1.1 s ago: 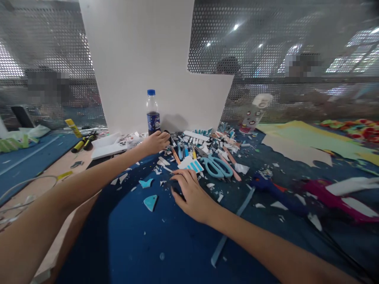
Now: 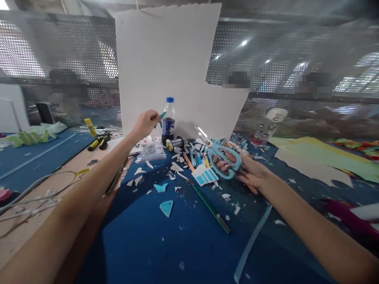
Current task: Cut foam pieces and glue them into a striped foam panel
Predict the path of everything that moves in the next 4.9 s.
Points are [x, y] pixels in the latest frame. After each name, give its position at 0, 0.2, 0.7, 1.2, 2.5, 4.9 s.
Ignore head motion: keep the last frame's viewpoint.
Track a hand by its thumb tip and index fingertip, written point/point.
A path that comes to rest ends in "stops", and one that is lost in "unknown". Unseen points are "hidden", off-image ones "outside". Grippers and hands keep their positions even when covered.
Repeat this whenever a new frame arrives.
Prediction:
light blue scissors: [219, 154] [205, 153] [180, 150] [181, 151] [181, 154] [204, 149]
left hand: [161, 117]/[159, 123] [160, 116]/[158, 122] [160, 119]/[159, 124] [156, 124]/[158, 127] [155, 119]/[157, 123] [154, 116]/[152, 118]
right hand: [219, 153]/[221, 160] [202, 147]/[201, 154] [177, 147]/[178, 149] [178, 152]/[180, 151] [178, 150]/[177, 155] [202, 154]/[208, 159]

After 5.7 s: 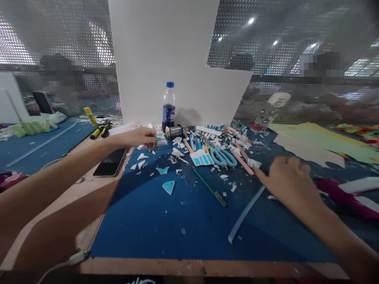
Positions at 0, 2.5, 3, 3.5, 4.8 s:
dark blue glue gun: hidden [216, 154] [228, 147] [239, 141] hidden
left hand: [158, 139]/[154, 145] [174, 198]/[163, 180] [169, 187]/[163, 180] [173, 193]/[161, 186] [173, 197]/[164, 185]

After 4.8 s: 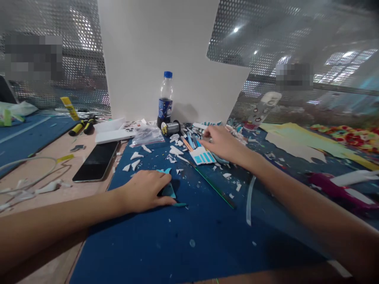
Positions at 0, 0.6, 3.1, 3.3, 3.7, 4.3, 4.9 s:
light blue pen: [191, 141] hidden [244, 174] [198, 152] [185, 167] [184, 171] [184, 171]
left hand: [176, 202]/[163, 188] [178, 204]/[162, 188] [166, 223]/[158, 223] [183, 271]/[161, 267] [175, 260]/[193, 259] [178, 261]/[197, 249] [175, 255]/[198, 262]
right hand: [200, 140]/[204, 139] [190, 141]/[193, 137] [238, 173]/[224, 167] [178, 159]/[180, 166] [169, 174]/[171, 183] [167, 180]/[166, 184] [165, 182]/[170, 190]

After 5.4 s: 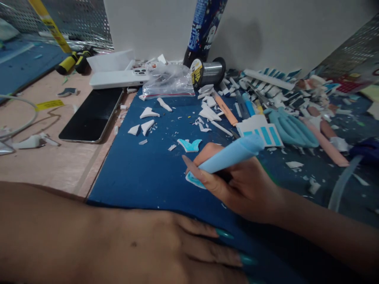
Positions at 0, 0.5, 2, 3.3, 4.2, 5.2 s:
light blue pen: [228, 156] [226, 154] hidden [300, 195] hidden hidden
right hand: [194, 170]/[197, 182] [200, 166]/[200, 178] [330, 115]/[307, 144] [234, 194]/[252, 199] [225, 216]/[225, 225] unknown

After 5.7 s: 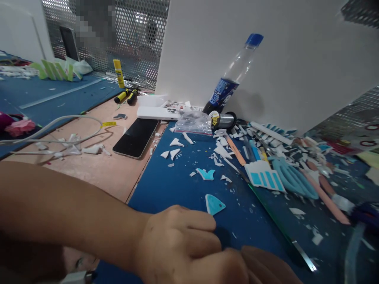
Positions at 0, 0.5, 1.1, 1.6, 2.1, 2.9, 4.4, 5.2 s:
light blue scissors: [291, 177] [291, 177] [291, 177] [291, 177] [291, 177] [291, 177] hidden [290, 187]
light blue pen: hidden hidden [250, 202] [239, 206] [235, 210] [258, 216] [277, 154] [277, 154]
clear zip bag: [193, 123] [193, 123] [193, 123] [195, 114] [186, 73] [199, 124] [195, 126] [206, 119]
left hand: outside/[224, 282] outside/[231, 277] [215, 159]/[215, 149] [188, 139]/[195, 122] [179, 107]/[191, 71] [190, 144]/[193, 137] [186, 146]/[190, 139] [192, 147]/[217, 134]

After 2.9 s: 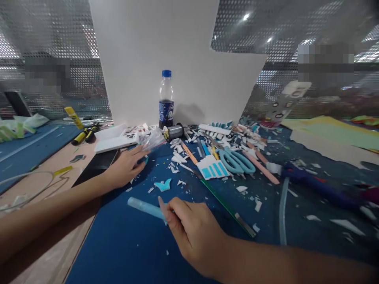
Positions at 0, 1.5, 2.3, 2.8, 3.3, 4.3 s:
light blue scissors: [235, 160] hidden [236, 167] [250, 152] hidden hidden
light blue pen: [148, 208] [190, 150] stops
left hand: [145, 161]/[151, 153] [144, 164]/[149, 155] [144, 164]/[156, 147] [200, 160]/[209, 154] [240, 202]/[239, 175] [228, 163]/[218, 149]
right hand: [165, 210]/[170, 225] [213, 163]/[228, 151] [229, 152]/[230, 148] [236, 148]/[242, 146] unknown

